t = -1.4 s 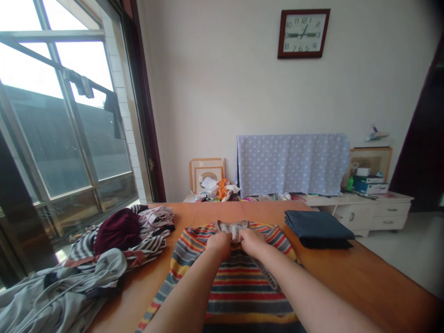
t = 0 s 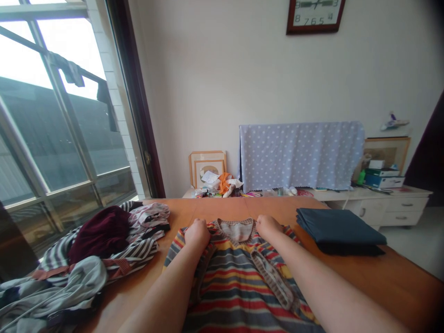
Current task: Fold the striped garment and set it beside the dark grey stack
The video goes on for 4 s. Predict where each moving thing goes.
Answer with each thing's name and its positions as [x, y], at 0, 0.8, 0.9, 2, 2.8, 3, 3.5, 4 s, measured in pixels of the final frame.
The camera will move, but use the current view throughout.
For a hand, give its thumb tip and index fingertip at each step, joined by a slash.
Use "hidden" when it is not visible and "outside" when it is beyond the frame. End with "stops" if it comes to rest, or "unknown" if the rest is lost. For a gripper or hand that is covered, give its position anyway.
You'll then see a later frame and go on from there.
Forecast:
multicolored striped garment: [234, 289] [236, 290] [236, 291] [241, 321] outside outside outside outside
left hand: [205, 227]/[205, 229] [214, 226]/[209, 227] [216, 227]/[210, 228] [207, 310]/[196, 274] outside unknown
right hand: [260, 225]/[259, 226] [254, 224]/[254, 224] [253, 226]/[253, 225] [276, 284]/[274, 260] outside unknown

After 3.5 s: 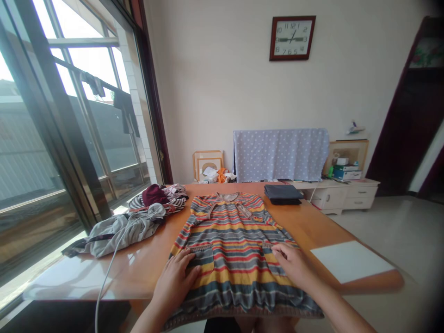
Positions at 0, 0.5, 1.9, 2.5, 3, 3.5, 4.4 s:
multicolored striped garment: [231, 248] [231, 248] [230, 249] [228, 229] [227, 220] [227, 224] [233, 246]
left hand: [197, 267]/[196, 257] [194, 270]/[194, 259] [193, 272]/[194, 260] [196, 210]/[197, 209] [201, 201]/[203, 193] [204, 202]/[200, 195] [195, 215]/[197, 214]
right hand: [275, 252]/[272, 255] [280, 251]/[277, 254] [280, 253]/[279, 258] [256, 209]/[256, 212] [250, 196]/[249, 191] unknown

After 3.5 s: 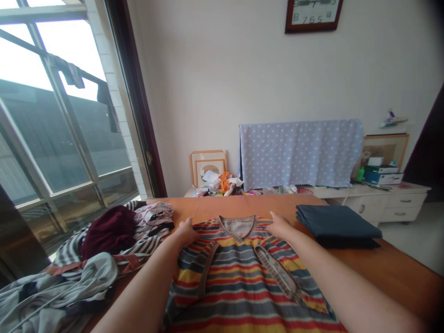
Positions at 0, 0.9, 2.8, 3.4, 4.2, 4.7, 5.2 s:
multicolored striped garment: [239, 280] outside outside outside outside outside outside
left hand: [197, 237]/[192, 221] outside outside outside [145, 332]/[149, 319] outside unknown

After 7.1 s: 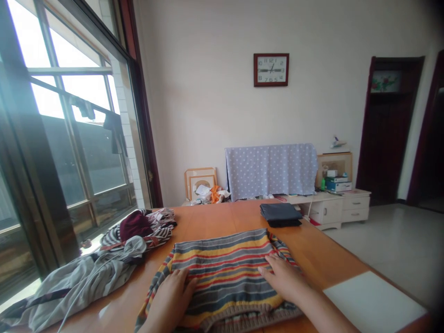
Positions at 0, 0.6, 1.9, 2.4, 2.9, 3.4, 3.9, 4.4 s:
left hand: [196, 279]/[193, 273] [201, 255]/[199, 246] [204, 254]/[198, 246] [201, 268]/[192, 257] [197, 290]/[184, 274] [198, 291]/[184, 272] [197, 290]/[184, 273] [177, 278]/[176, 268]
right hand: [262, 270]/[266, 257] [244, 241]/[247, 233] [248, 243]/[254, 234] [251, 262]/[257, 249] [255, 274]/[260, 256] [284, 259]/[291, 257] unknown

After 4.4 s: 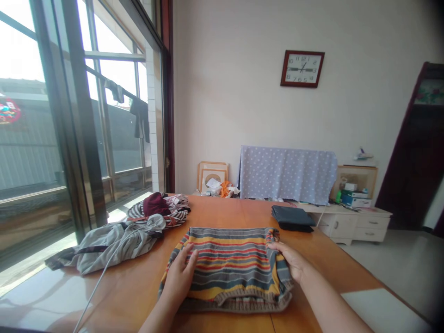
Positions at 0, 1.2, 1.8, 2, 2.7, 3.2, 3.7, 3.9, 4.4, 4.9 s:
multicolored striped garment: [229, 266] [205, 268] [209, 270] [206, 269] [246, 269] [236, 262] [238, 258] [235, 258] [239, 258] [244, 259]
left hand: [197, 253]/[195, 246] [158, 252]/[177, 249] [178, 259]/[169, 250] [176, 263]/[175, 254] [221, 244]/[216, 241] [218, 232]/[215, 226] [240, 243]/[241, 237] [230, 229]/[230, 223] [229, 220]/[229, 221] [244, 227]/[246, 225]

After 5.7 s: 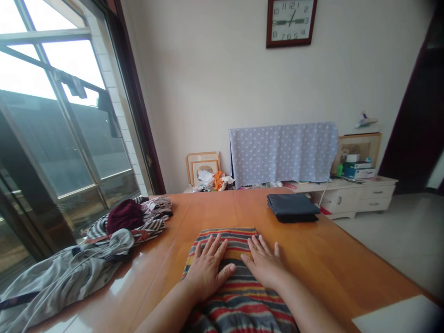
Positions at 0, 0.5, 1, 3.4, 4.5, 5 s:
multicolored striped garment: [234, 282] [234, 282] [234, 282] [233, 285] [231, 281] [229, 262]
left hand: [234, 269]/[230, 243] [206, 278]/[205, 256] outside/[210, 284] outside unknown
right hand: [243, 255]/[248, 240] [243, 255]/[249, 239] [234, 283]/[239, 252] outside/[283, 322] outside [262, 255]/[262, 260]

